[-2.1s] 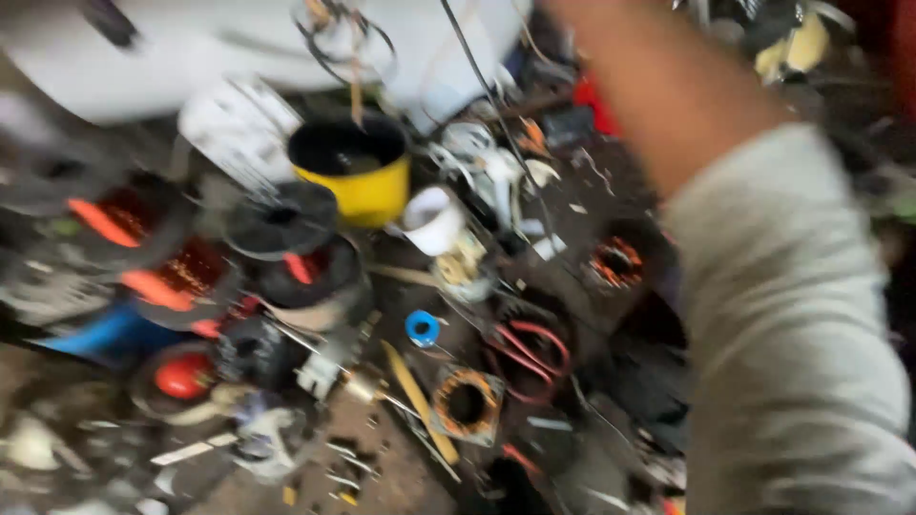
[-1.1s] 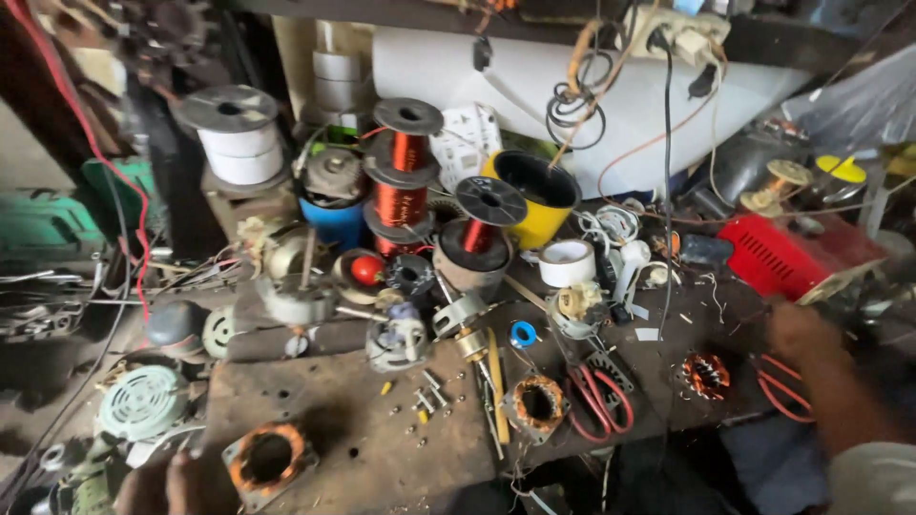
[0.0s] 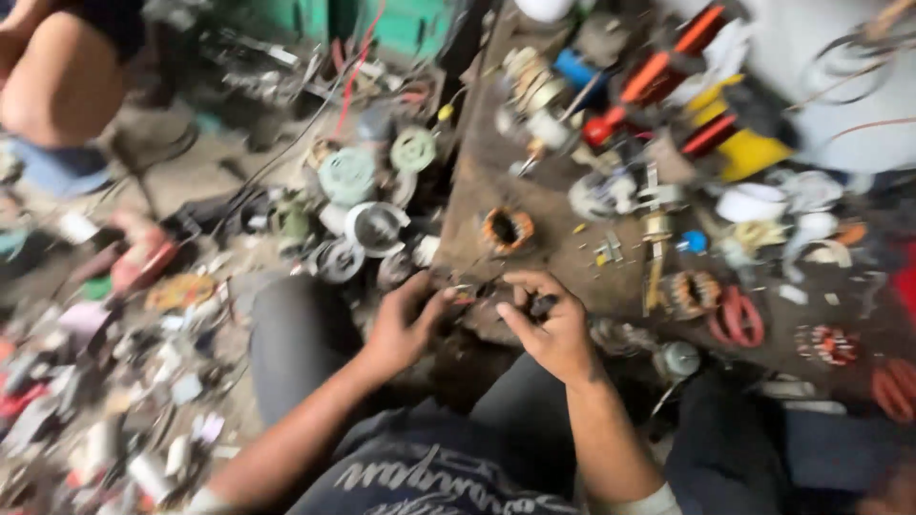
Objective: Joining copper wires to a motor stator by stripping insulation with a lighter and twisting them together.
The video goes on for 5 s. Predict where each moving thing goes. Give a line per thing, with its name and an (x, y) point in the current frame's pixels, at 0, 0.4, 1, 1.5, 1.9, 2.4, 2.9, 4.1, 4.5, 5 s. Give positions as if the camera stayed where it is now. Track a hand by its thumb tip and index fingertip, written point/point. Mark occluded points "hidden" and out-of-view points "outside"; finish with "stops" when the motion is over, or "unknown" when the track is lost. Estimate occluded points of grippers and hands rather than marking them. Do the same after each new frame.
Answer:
copper-wound motor stator: (505, 230) (505, 230) (505, 230) (534, 231) (530, 234) stops
dark cigarette lighter: (541, 305) (517, 329) (560, 278) (628, 277) (582, 280) (570, 281) (563, 277) hidden hidden hidden
left hand: (453, 290)/(452, 297) (476, 322)/(477, 324) (495, 243)/(511, 231) (550, 254)/(565, 244) (555, 250)/(566, 239) (553, 247)/(567, 238) (559, 250)/(569, 239) stops
right hand: (504, 304)/(510, 283) (488, 313)/(483, 311) (536, 267)/(538, 270) (594, 261)/(592, 265) (594, 274)/(571, 276) (593, 274)/(556, 277) (574, 255)/(547, 280) (573, 259)/(588, 223) (579, 252)/(582, 256) (578, 259)/(583, 238)

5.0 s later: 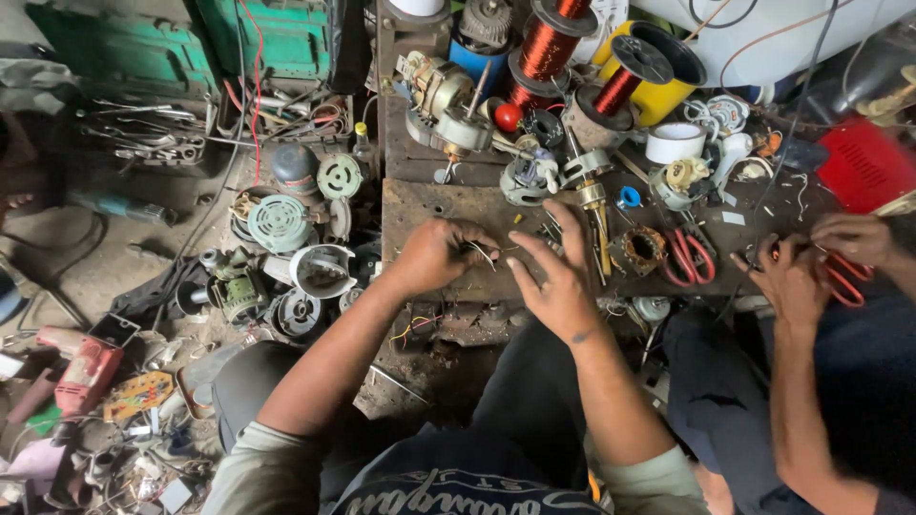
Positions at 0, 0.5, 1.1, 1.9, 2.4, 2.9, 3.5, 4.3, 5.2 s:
left hand: (493, 257)/(501, 241) (482, 248)/(495, 234) (495, 243)/(501, 243) (495, 241)/(496, 239) (487, 242)/(491, 240) (499, 241)/(510, 234) stops
right hand: (515, 258)/(511, 238) (516, 257)/(516, 256) (519, 242)/(516, 240) (499, 243)/(501, 243) (700, 294)/(707, 250) (785, 265)/(744, 240) (548, 251)/(544, 236) (522, 239)/(518, 233) (512, 243)/(507, 250)

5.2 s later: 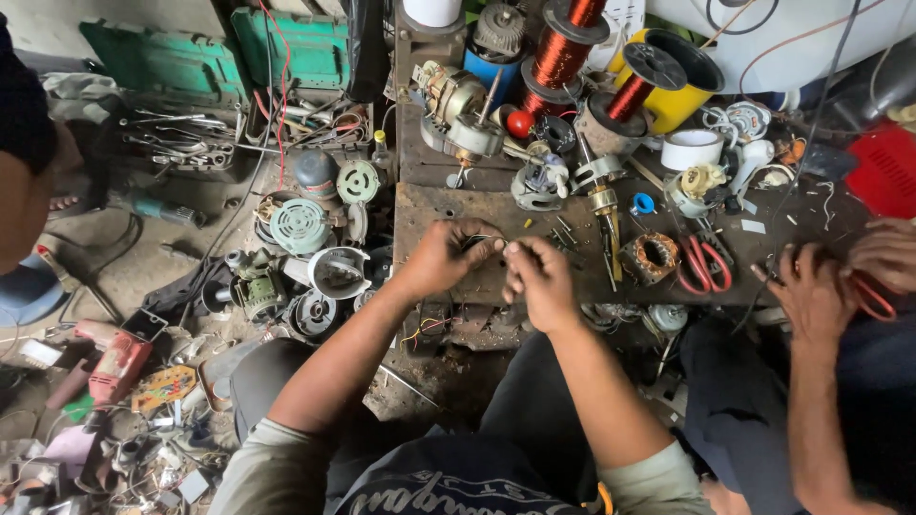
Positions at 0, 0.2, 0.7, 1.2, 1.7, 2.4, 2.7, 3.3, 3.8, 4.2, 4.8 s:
copper-wound motor stator: (468, 245) (469, 246) (469, 242) (467, 244) (464, 247) (449, 249) (449, 249) (449, 249) (449, 249) (451, 251) (441, 256)
bunch of yellow, red and black lead wires: (425, 328) (425, 328) (425, 328) (425, 328) (425, 328) (425, 328) (425, 328) (425, 328) (432, 316) (410, 314) (410, 314)
left hand: (500, 239)/(505, 237) (499, 240)/(504, 237) (500, 241)/(504, 236) (500, 243)/(505, 239) (501, 243)/(507, 241) (503, 363)/(504, 355) (422, 326)/(422, 314) (418, 316)/(405, 293) (428, 304)/(413, 282) (436, 295)/(449, 254) (430, 319)/(407, 279)
right hand: (513, 245)/(507, 252) (521, 247)/(515, 243) (524, 245)/(524, 240) (516, 248)/(509, 258) (514, 250)/(508, 253) (503, 264)/(501, 257) (496, 284)/(496, 261) (456, 307)/(468, 277) (483, 284)/(480, 280) (489, 279)/(487, 270) (511, 280)/(507, 271)

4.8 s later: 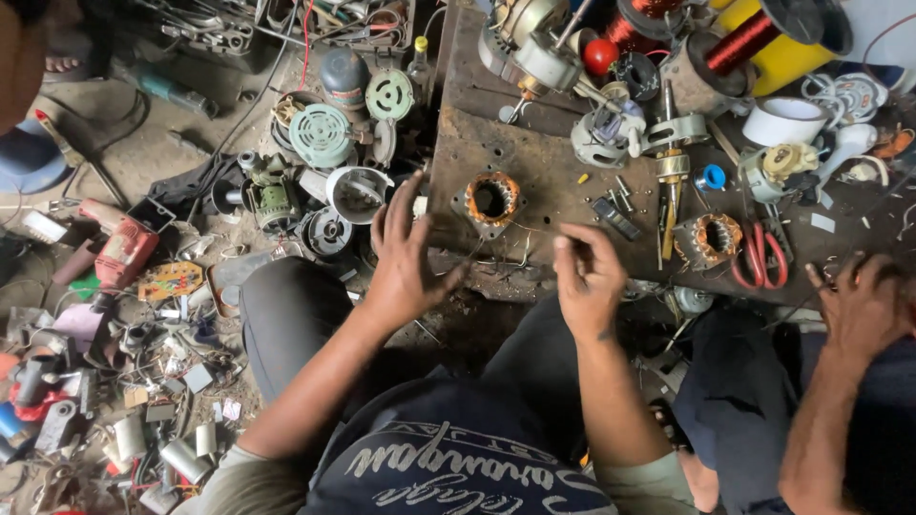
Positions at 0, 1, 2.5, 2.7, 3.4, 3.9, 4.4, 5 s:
bunch of yellow, red and black lead wires: (475, 262) (493, 290) (465, 267) (475, 265) (471, 270) (473, 271) (452, 269) (453, 270)
left hand: (467, 268)/(450, 220) (493, 293)/(491, 280) (495, 302)/(498, 282) (465, 294)/(460, 284) (465, 266)/(470, 261) (459, 272)/(464, 267) (446, 259)/(447, 251) (452, 247)/(449, 237)
right hand: (564, 240)/(561, 230) (511, 286)/(509, 281) (539, 237)/(534, 231) (516, 264)/(504, 255) (479, 269)/(478, 263) (486, 272)/(484, 262) (488, 223)/(493, 218) (513, 203)/(513, 201)

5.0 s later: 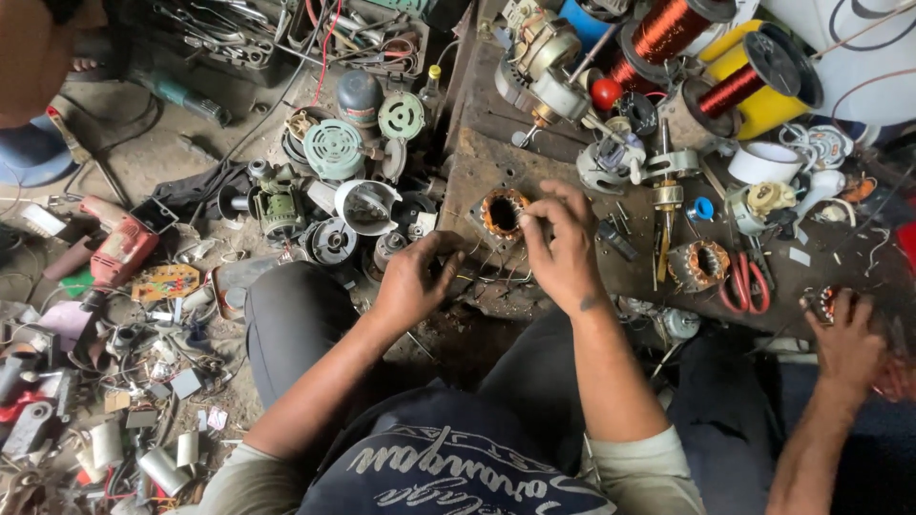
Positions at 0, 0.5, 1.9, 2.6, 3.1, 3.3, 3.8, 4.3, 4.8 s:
bunch of yellow, red and black lead wires: (469, 278) (458, 279) (481, 285) (515, 270) (502, 272) stops
left hand: (468, 257)/(466, 247) (448, 237)/(451, 231) (510, 322)/(514, 295) (515, 257)/(523, 247) (510, 265)/(509, 259) (504, 266)/(503, 261) (510, 249)/(506, 247) (500, 249)/(499, 251) (501, 259)/(507, 253)
right hand: (525, 220)/(525, 218) (490, 240)/(501, 224) (518, 274)/(519, 272) (529, 260)/(519, 264) (511, 276)/(505, 268) (525, 266)/(517, 252) (516, 244)/(511, 244) stops

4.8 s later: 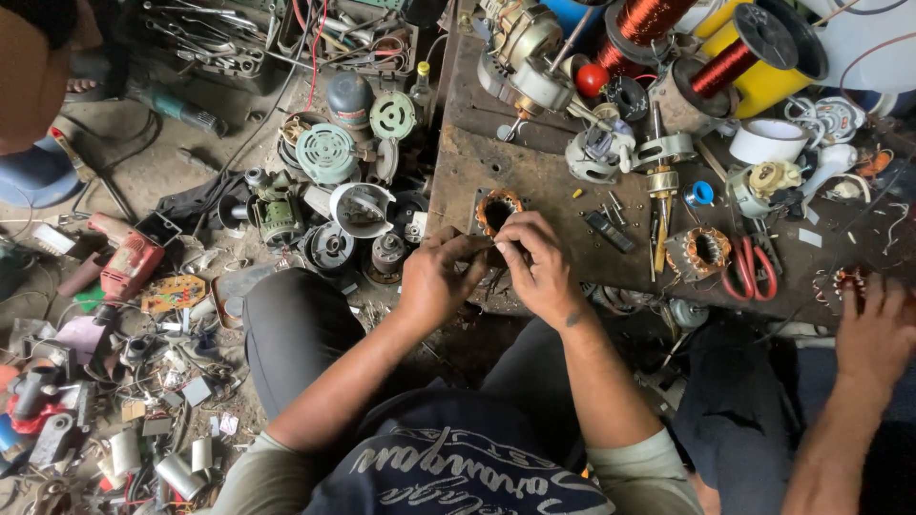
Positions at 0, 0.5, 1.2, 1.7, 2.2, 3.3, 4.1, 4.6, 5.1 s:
bunch of yellow, red and black lead wires: (491, 272) (487, 274) (489, 272) (490, 273) (491, 273) (494, 293) (468, 298) (457, 302) (478, 288)
left hand: (486, 258)/(491, 252) (484, 246)/(488, 243) (485, 242)/(490, 238) (488, 254)/(488, 247) (492, 240)/(494, 243) (505, 266)/(503, 272) (441, 249)/(444, 253) (428, 270)/(431, 270) (340, 221)/(342, 222)
right hand: (503, 240)/(497, 243) (500, 240)/(496, 243) (501, 240)/(497, 244) (500, 239)/(498, 240) (501, 238)/(499, 242) (521, 229)/(519, 229) (495, 325)/(483, 316) (491, 372)/(492, 399) (540, 366)/(526, 378)

